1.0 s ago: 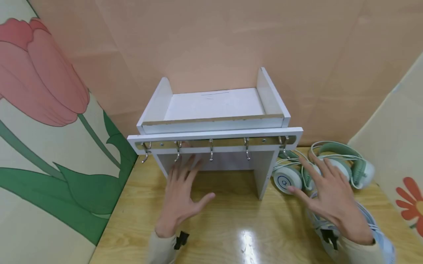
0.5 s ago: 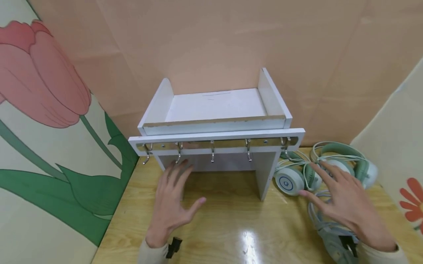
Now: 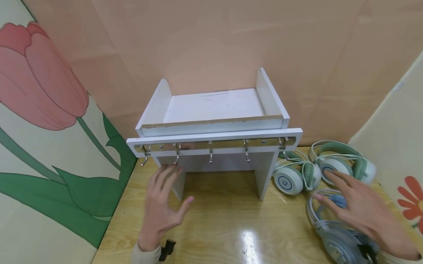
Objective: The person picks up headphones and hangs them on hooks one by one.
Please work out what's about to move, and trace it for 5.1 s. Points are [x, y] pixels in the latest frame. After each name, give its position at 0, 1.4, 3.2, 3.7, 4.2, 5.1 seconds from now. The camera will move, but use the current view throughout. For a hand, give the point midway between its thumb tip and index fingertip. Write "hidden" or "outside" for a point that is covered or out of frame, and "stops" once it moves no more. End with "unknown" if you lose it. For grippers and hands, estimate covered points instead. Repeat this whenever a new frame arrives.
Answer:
light blue headphones: [344, 235] [344, 235] [344, 235] [348, 234] [353, 233] [353, 231]
left hand: [195, 182] [163, 181] [155, 134] [150, 127] stops
right hand: [328, 184] [354, 199] unknown

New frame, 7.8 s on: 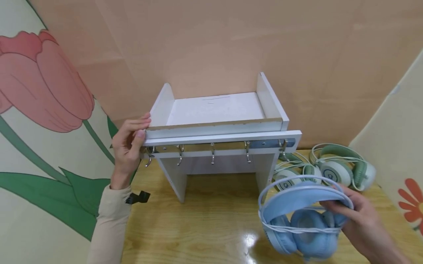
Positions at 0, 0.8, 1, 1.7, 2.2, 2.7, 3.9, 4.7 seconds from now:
light blue headphones: [304, 220] [283, 212] [278, 210] [258, 209] [244, 208] [235, 205] [219, 202] [208, 206]
right hand: [333, 196] [317, 198] [312, 196] [293, 197] [281, 200] [272, 197] [252, 193] [239, 197]

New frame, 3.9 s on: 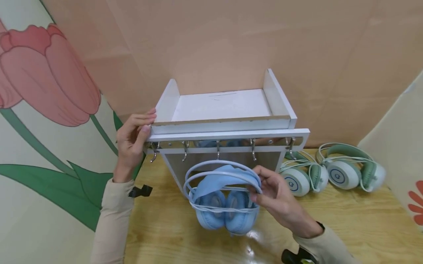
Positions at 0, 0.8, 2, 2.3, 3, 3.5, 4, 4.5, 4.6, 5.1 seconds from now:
light blue headphones: [223, 199] [213, 203] [199, 204] [197, 204] [189, 199] [185, 197] [179, 194] [178, 191] [176, 191] [174, 190]
right hand: [257, 191] [244, 195] [228, 195] [225, 195] [216, 192] [211, 189] [205, 186] [202, 183] [201, 183] [197, 183]

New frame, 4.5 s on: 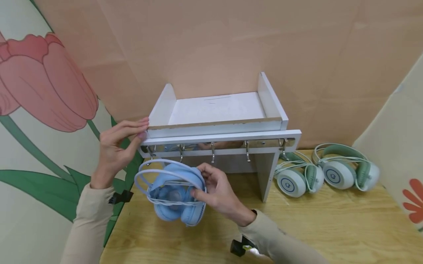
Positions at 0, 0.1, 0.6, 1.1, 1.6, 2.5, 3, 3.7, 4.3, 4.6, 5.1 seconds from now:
light blue headphones: [174, 193] [173, 193] [170, 192] [169, 192] [168, 191] [165, 189] stops
right hand: [198, 185] [197, 185] [193, 185] [190, 184] [188, 184] [185, 181] [184, 178] [185, 180] [190, 181] [196, 181] [212, 184]

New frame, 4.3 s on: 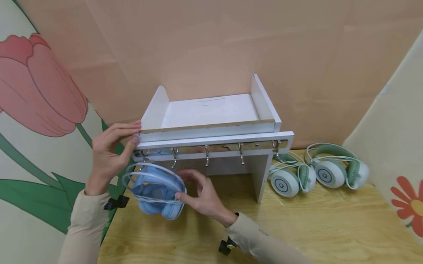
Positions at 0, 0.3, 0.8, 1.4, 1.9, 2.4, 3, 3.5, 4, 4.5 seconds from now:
right hand: [185, 185] [190, 184] [206, 187] [230, 189] [253, 188] [273, 183] [288, 170] [292, 164] [295, 157] [296, 150]

